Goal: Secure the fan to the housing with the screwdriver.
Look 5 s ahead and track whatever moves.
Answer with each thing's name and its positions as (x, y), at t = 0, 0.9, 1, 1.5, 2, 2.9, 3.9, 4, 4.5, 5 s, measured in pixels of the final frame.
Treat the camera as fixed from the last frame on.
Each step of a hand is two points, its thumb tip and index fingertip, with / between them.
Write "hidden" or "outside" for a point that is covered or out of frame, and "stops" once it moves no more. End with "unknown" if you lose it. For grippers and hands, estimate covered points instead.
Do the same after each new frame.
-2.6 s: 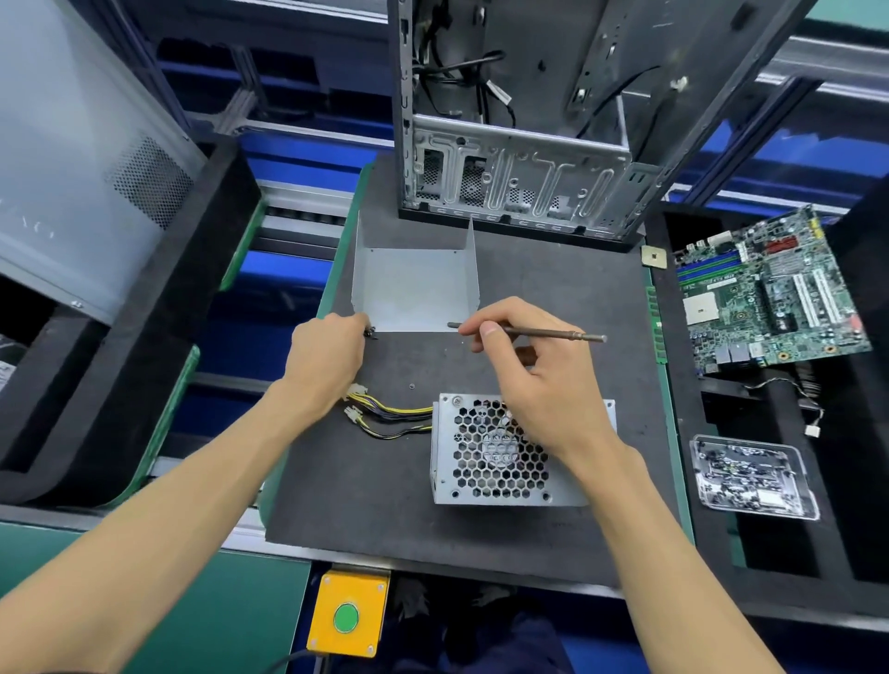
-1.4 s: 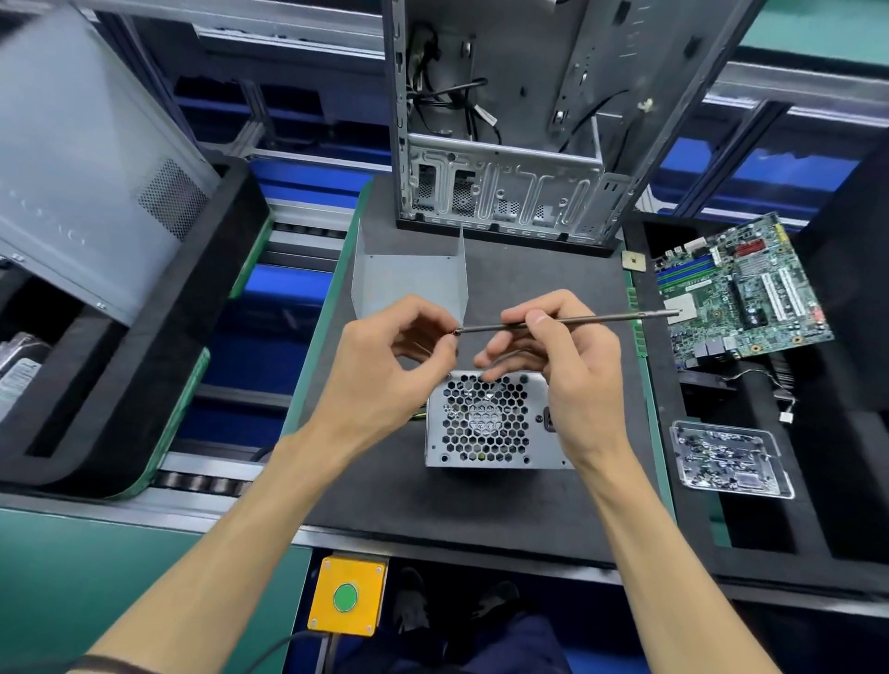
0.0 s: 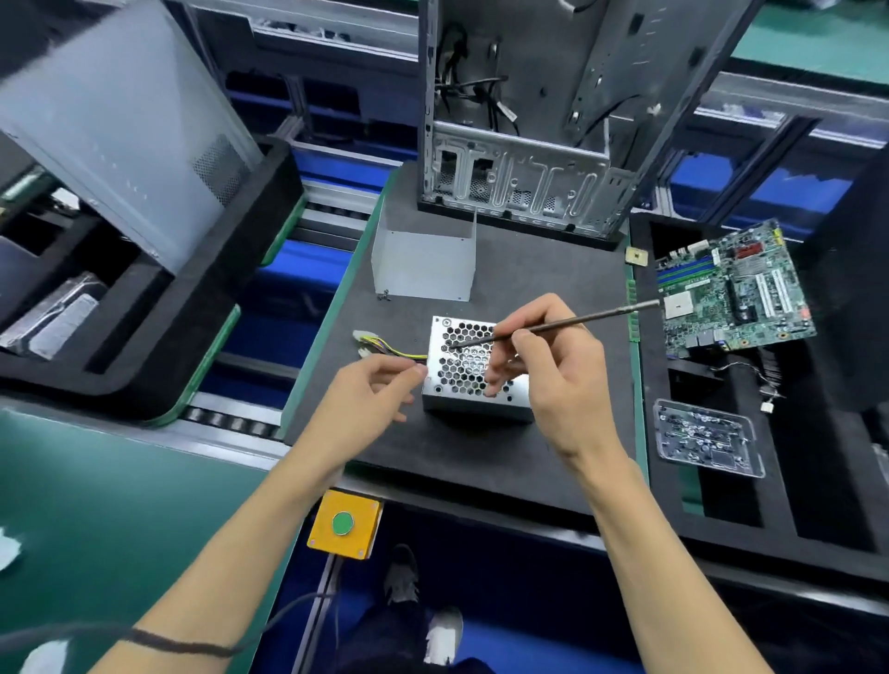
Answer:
long thin screwdriver bit: (558, 324) (503, 363) (501, 362) (465, 354) (442, 363) (456, 336) (460, 348) (461, 350) (450, 354) (441, 340)
small fan screw: (453, 346) (434, 394) (432, 394) (430, 397) hidden hidden hidden hidden hidden hidden
left hand: (419, 367)/(420, 368) (423, 396)/(428, 379) (422, 396)/(430, 380) (423, 398)/(430, 381) (421, 394)/(432, 383) (426, 386)/(433, 377) (426, 380)/(437, 370) (425, 381)/(436, 370) (425, 388)/(435, 380) (422, 386)/(432, 379)
right hand: (517, 333)/(499, 338) (468, 374)/(456, 384) (467, 374)/(456, 384) (437, 372)/(431, 384) (433, 385)/(422, 376) (431, 361)/(432, 364) (436, 369)/(421, 339) (442, 374)/(421, 347) (441, 366)/(441, 358) (425, 364)/(449, 374)

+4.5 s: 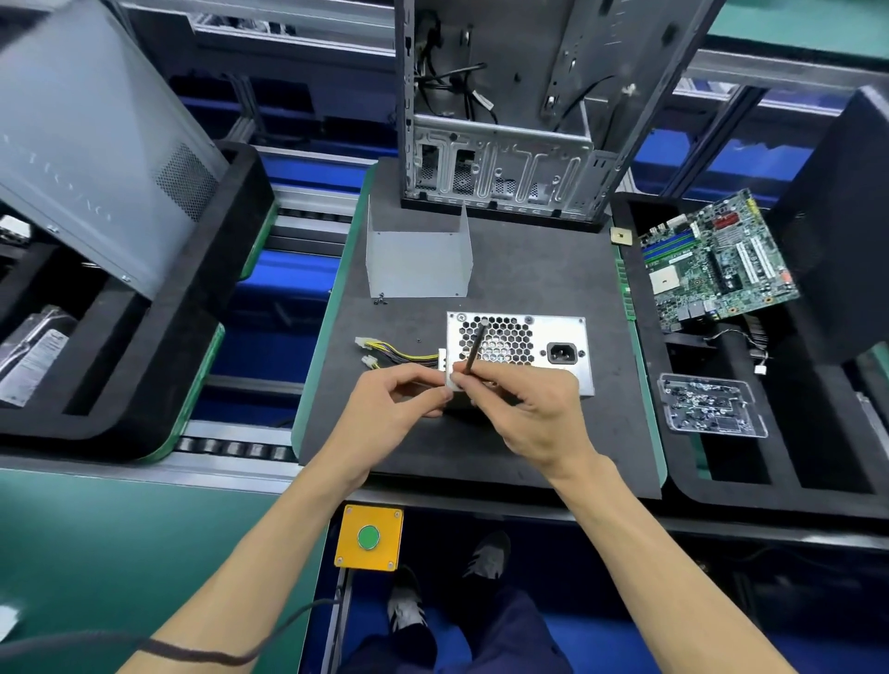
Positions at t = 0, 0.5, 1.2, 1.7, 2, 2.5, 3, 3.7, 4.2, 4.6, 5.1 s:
long thin screwdriver bit: (472, 353) (462, 340) (492, 222) (505, 217) (508, 213) (521, 215) (538, 228) (639, 314) (616, 354) (591, 361) (556, 356)
small fan screw: hidden hidden hidden hidden hidden (442, 238) (451, 250) (539, 349) (540, 387) (538, 388) hidden
left hand: (448, 391)/(457, 381) (445, 389)/(454, 381) (399, 348)/(413, 343) (374, 293)/(378, 283) (370, 294)/(374, 301) (432, 245)/(439, 242) (444, 257)/(457, 252) (473, 314)/(449, 308) (489, 357)/(456, 331) stops
right hand: (466, 367)/(463, 359) (447, 366)/(474, 374) (463, 271)/(454, 277) (469, 244)/(453, 244) (470, 236)/(454, 238) (482, 229)/(462, 228) (494, 241)/(472, 245) (588, 328)/(565, 340) (577, 367)/(557, 379) (558, 376)/(544, 381) (529, 372)/(550, 386)

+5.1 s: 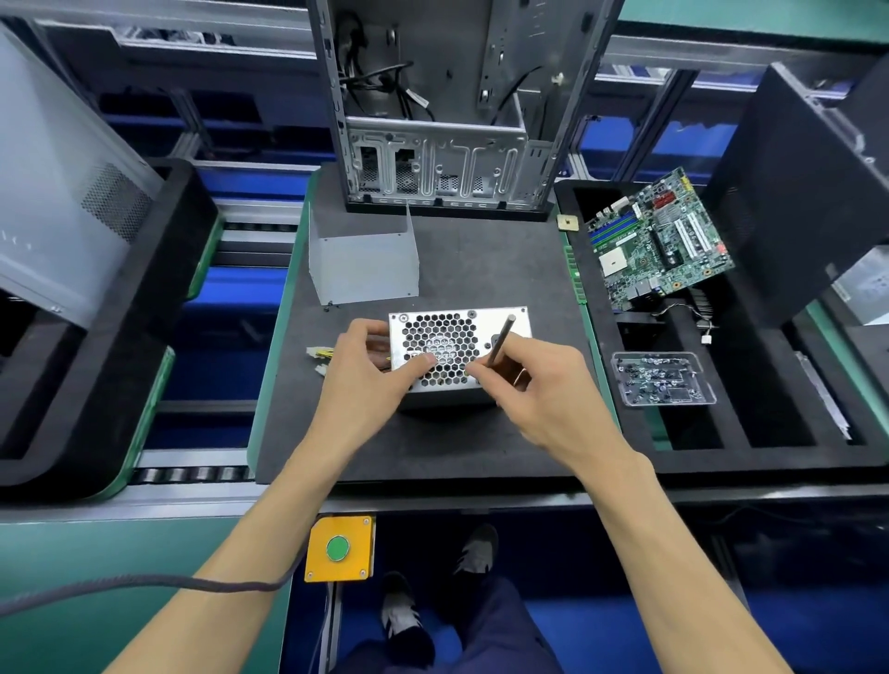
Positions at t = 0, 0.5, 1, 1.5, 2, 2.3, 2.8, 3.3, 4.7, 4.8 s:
left hand: (432, 350)/(399, 330) (460, 338)/(434, 308) (508, 353)/(511, 340) (512, 357)/(509, 348) (503, 358)/(505, 347) (513, 360)/(532, 317) (486, 348)/(495, 330) (504, 357)/(500, 351) (502, 350)/(513, 327) (491, 347)/(515, 310)
right hand: (472, 365)/(494, 377) (467, 364)/(505, 382) (492, 376)/(481, 365) (486, 372)/(492, 366) (478, 369)/(480, 356) (491, 377)/(485, 372) (485, 375)/(481, 363) (480, 371)/(497, 369) (476, 372)/(498, 375) (477, 373)/(480, 364)

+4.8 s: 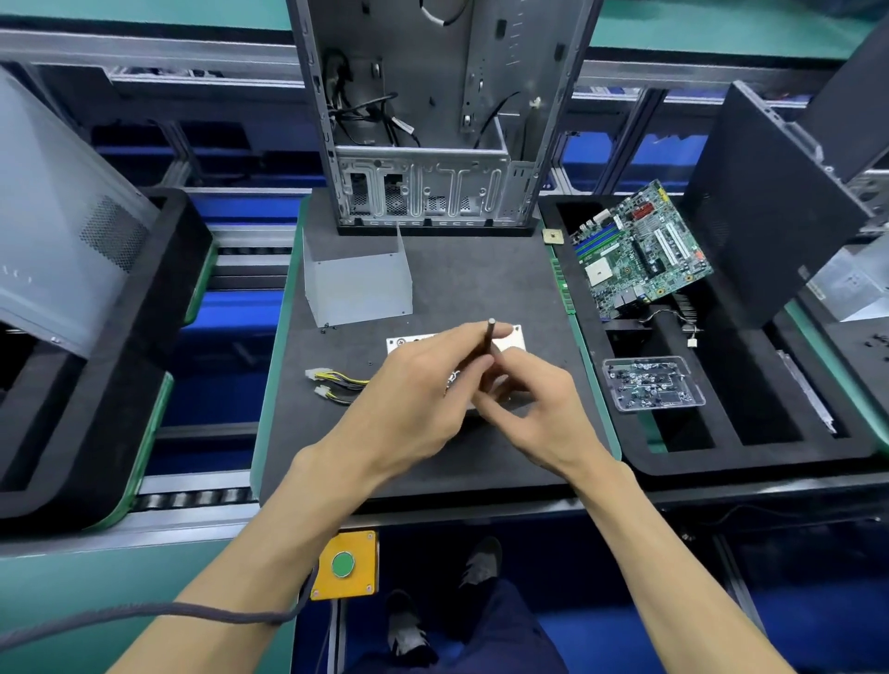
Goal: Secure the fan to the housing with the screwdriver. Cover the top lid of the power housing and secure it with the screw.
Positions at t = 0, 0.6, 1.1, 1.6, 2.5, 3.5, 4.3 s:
long thin screwdriver bit: (488, 343) (534, 311) (547, 299) (514, 295) (473, 327) (468, 319) (467, 323)
power supply housing with fan and cables: (457, 371) (463, 371) (474, 407) (462, 393) (464, 404) (452, 401) (452, 401)
U-shaped gray metal lid: (360, 286) (360, 286) (360, 286) (360, 286) (360, 286) (360, 286) (372, 222)
small fan screw: hidden (477, 397) (489, 449) hidden hidden hidden hidden
left hand: (483, 359)/(505, 324) (433, 362)/(420, 325) (462, 408)/(468, 372) (441, 443)/(451, 416) (436, 348)/(416, 346) (354, 289)/(322, 326) (318, 260)/(331, 255)
right hand: (471, 385)/(474, 376) (488, 342)/(492, 352) (536, 314)/(535, 337) (523, 313)/(521, 333) (481, 327)/(492, 334) (471, 330)/(472, 318) (454, 236)/(445, 237)

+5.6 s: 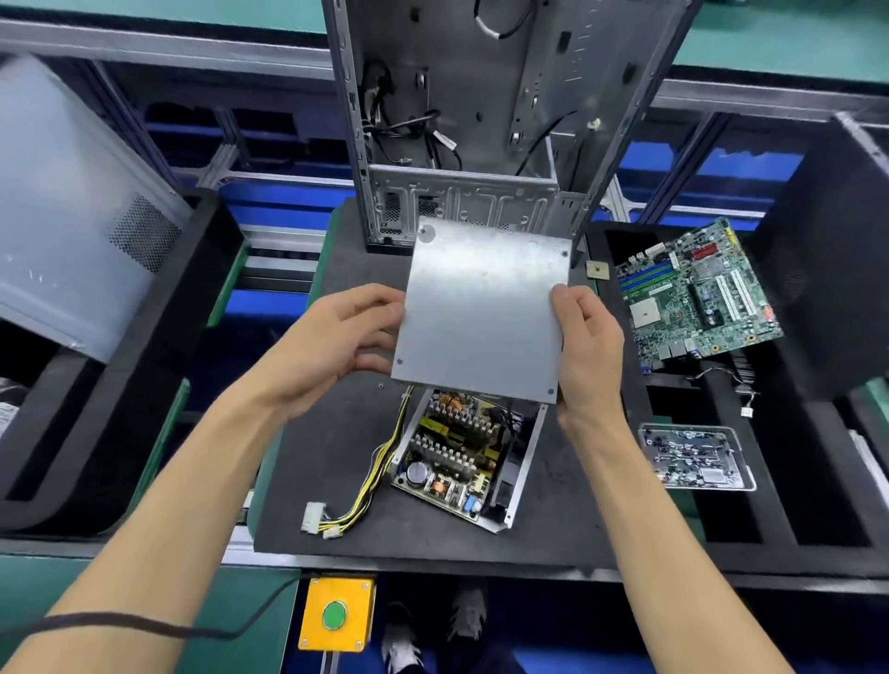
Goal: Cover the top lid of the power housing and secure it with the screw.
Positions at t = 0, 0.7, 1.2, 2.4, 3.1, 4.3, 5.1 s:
U-shaped gray metal lid: (482, 308) (454, 546) (472, 325) (461, 415) (460, 417) (461, 423) (467, 432)
left hand: (402, 310)/(423, 318) (467, 440)/(461, 437) (379, 304)/(377, 335) (402, 396)/(381, 440) (406, 404)/(376, 447) (429, 411)/(390, 389) (442, 404)/(429, 414)
right hand: (553, 287)/(548, 325) (456, 444)/(493, 465) (584, 316)/(531, 337) (514, 381)/(506, 397) (508, 390)/(528, 408) (472, 360)/(462, 364) (541, 372)/(506, 396)

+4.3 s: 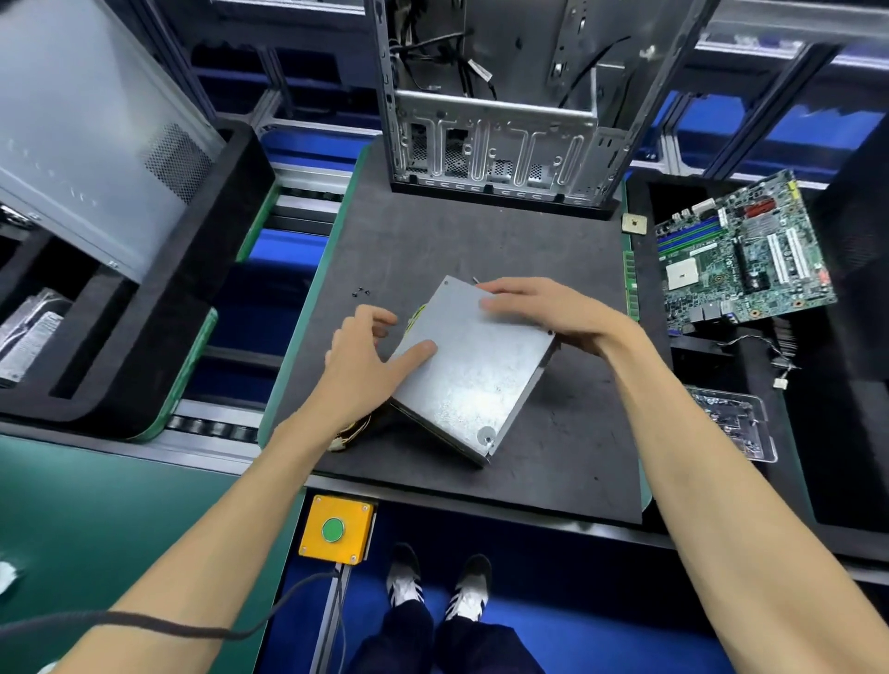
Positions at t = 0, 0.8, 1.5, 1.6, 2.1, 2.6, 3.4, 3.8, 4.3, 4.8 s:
power supply housing with fan and cables: (468, 392) (474, 379) (471, 375) (474, 374) (487, 347) (484, 342) (475, 338) (474, 332) (486, 333) (477, 334)
U-shaped gray metal lid: (468, 364) (475, 372) (470, 385) (473, 384) (487, 351) (483, 345) (477, 342) (477, 336) (493, 337) (486, 338)
left hand: (433, 343)/(397, 321) (446, 338)/(434, 349) (388, 307)/(412, 322) (406, 294)/(436, 308) (434, 348)/(430, 304) (442, 310)/(458, 290) (429, 314)/(436, 294) (472, 332)/(437, 274) (513, 362)/(491, 286) (498, 371)/(487, 273)
right hand: (481, 296)/(472, 302) (554, 317)/(515, 337) (540, 331)/(551, 279) (550, 330)/(571, 298) (541, 364)/(552, 303) (535, 329)/(549, 292) (533, 304)/(534, 279) (529, 294)/(530, 278) (504, 330)/(530, 277) (536, 307)/(533, 277)

